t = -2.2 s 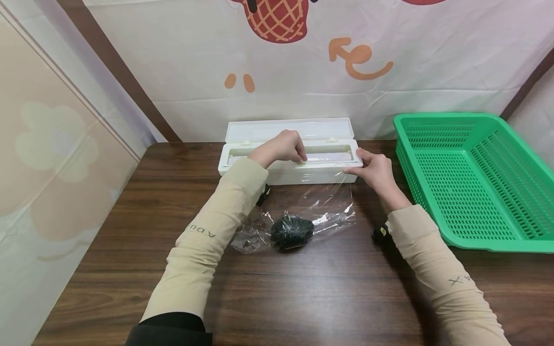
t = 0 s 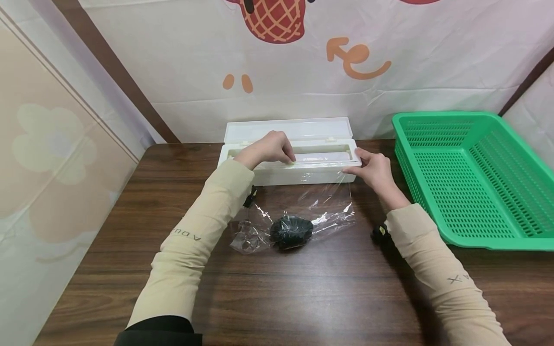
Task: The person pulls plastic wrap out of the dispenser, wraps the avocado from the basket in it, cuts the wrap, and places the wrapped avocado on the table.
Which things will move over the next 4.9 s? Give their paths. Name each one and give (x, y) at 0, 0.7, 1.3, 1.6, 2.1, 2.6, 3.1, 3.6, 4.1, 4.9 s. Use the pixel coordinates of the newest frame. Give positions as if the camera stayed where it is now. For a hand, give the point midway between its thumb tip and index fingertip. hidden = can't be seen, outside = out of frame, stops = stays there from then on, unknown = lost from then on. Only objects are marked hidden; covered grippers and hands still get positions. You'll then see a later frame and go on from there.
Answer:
small green slide cutter: (292, 162) (287, 163) (280, 164) (278, 164) (274, 164) (271, 164) (269, 164) (266, 164) (264, 164) (260, 164)
left hand: (281, 163) (275, 163) (269, 164) (268, 164) (265, 164) (262, 164) (259, 164) (256, 165) (254, 165) (249, 165)

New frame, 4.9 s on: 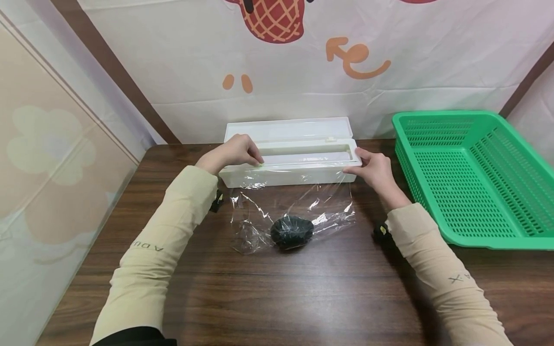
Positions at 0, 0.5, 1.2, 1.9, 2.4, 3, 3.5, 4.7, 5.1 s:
small green slide cutter: (260, 164) (257, 165) (255, 165) (252, 165) (250, 165) (245, 166) (242, 166) (234, 166) (233, 167)
left hand: (249, 165) (246, 165) (245, 165) (241, 166) (239, 166) (235, 167) (232, 167) (224, 166) (223, 166)

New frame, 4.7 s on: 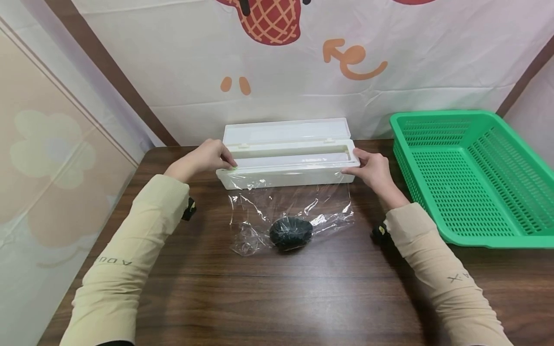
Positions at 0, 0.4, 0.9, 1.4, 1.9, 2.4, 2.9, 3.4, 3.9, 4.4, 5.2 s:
small green slide cutter: (233, 168) (231, 168) (224, 168) (223, 169) (223, 169) hidden hidden hidden hidden hidden (221, 169)
left hand: (222, 168) (221, 168) (213, 169) (214, 169) (214, 168) (225, 170) (225, 173) (224, 174) (221, 176) (222, 177) (222, 188)
right hand: (336, 160) (336, 161) (335, 161) (335, 160) (335, 161) (335, 161) (336, 161) (334, 161) (332, 164) (331, 168) (338, 176)

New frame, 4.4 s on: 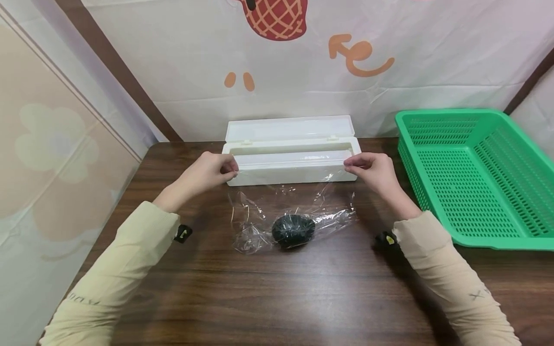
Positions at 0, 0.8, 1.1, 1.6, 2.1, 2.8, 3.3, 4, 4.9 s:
clear plastic wrap sheet: (293, 207) (294, 209) (295, 212) (295, 216) (295, 222) (297, 229) stops
left hand: (225, 173) (225, 184) (223, 190) (220, 201) (221, 215) (225, 238) (228, 247) (230, 243) (237, 241)
right hand: (334, 166) (341, 174) (345, 178) (350, 186) (352, 198) (355, 214) (352, 224) (346, 227) (339, 225)

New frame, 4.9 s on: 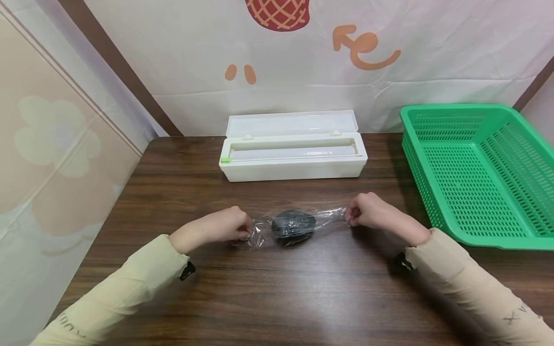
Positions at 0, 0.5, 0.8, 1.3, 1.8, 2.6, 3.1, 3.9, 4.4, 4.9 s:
left hand: (237, 237) (237, 238) (235, 235) (234, 232) (234, 232) (236, 210) (271, 212) (284, 226) stops
right hand: (340, 222) (342, 226) (345, 226) (349, 224) (349, 223) (339, 205) (309, 212) (288, 228) stops

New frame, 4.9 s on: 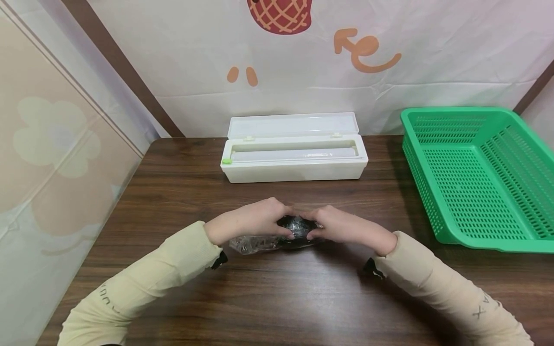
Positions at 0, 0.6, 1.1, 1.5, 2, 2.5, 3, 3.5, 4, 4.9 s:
dark green avocado: (297, 230) (296, 237) (297, 238) (297, 239) (299, 239) (308, 239) (313, 241) stops
clear plastic wrap sheet: (293, 234) (289, 241) (292, 242) (293, 244) (297, 245) (308, 244) (313, 246) (321, 247) stops
left hand: (285, 228) (286, 232) (283, 235) (280, 236) (285, 237) (297, 237) (296, 233) (287, 218) (294, 209) (296, 200)
right hand: (290, 225) (296, 218) (304, 223) (301, 236) (299, 229) (304, 226) (309, 225) (310, 217) stops

